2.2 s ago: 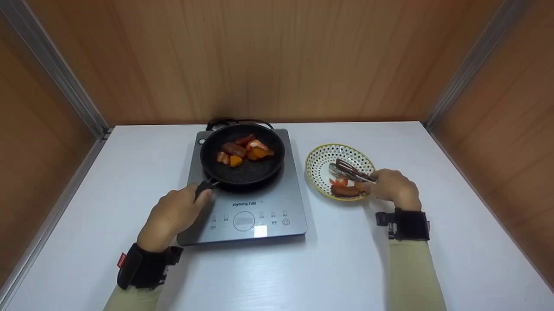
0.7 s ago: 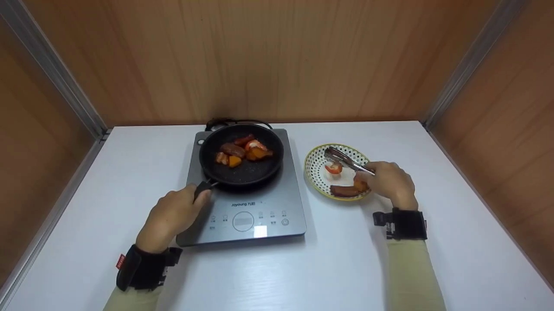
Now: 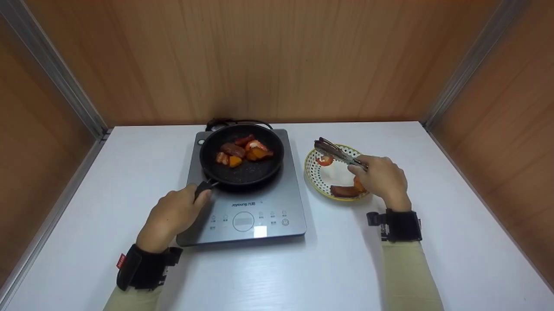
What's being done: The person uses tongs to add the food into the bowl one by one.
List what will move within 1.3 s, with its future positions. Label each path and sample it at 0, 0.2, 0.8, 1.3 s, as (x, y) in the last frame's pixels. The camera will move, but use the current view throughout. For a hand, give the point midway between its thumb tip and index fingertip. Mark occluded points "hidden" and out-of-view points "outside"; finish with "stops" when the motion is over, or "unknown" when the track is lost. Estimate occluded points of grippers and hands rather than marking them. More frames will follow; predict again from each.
metal tongs: (339, 154) (337, 153) (326, 149) (301, 154)
red and white shrimp: (324, 161) (321, 159) (308, 155) (284, 162)
right hand: (348, 164) (346, 163) (334, 161) (312, 166)

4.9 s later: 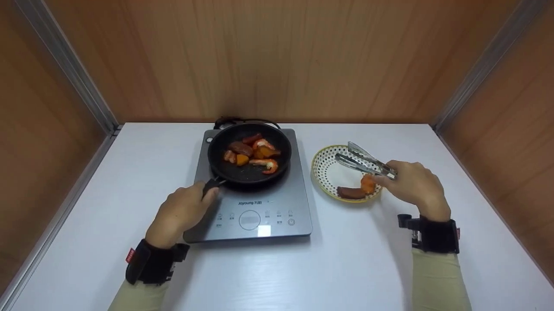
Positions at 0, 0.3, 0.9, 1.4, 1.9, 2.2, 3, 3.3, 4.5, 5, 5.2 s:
metal tongs: (370, 164) (384, 170) (392, 179) (388, 181) (377, 176) (374, 176) (380, 179) (378, 179) (357, 159) (331, 156) (309, 160)
orange chicken wing: (368, 184) (368, 184) (368, 184) (368, 184) (366, 181) (362, 178) (360, 176) (357, 174) (334, 146) (304, 141) (280, 145)
right hand: (373, 176) (389, 182) (400, 198) (395, 199) (384, 186) (380, 183) (385, 190) (384, 188) (362, 174) (341, 175) (322, 178)

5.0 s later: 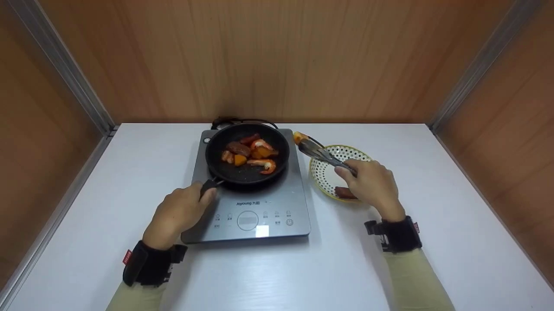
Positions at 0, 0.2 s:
metal tongs: (329, 156) (307, 160)
orange chicken wing: (302, 141) (278, 145)
right hand: (339, 174) (320, 178)

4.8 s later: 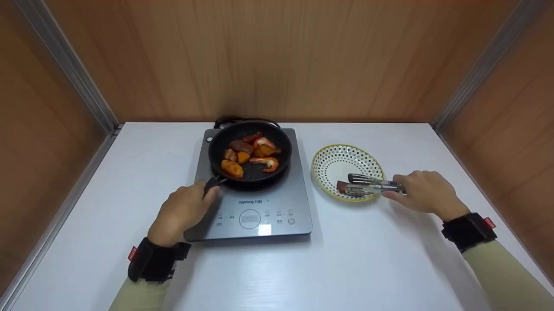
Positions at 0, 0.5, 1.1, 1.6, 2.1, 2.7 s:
metal tongs: (378, 185) (374, 184) (372, 183) (372, 185) (368, 180) (331, 163)
brown strip of meat: (350, 188) (344, 184) (341, 182) (342, 182) (338, 175) (299, 155)
right hand: (386, 193) (383, 192) (380, 191) (383, 193) (382, 190) (347, 174)

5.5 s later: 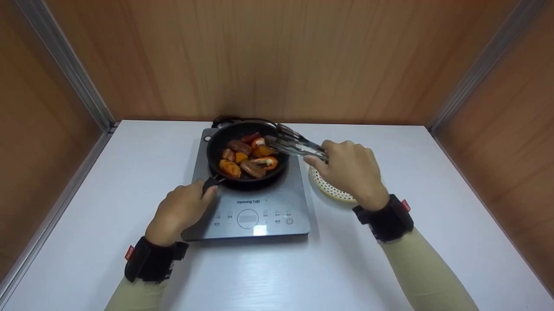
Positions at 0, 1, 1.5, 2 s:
metal tongs: (301, 145) (355, 162) (351, 171) (350, 173)
right hand: (313, 161) (360, 172) (355, 182) (352, 183)

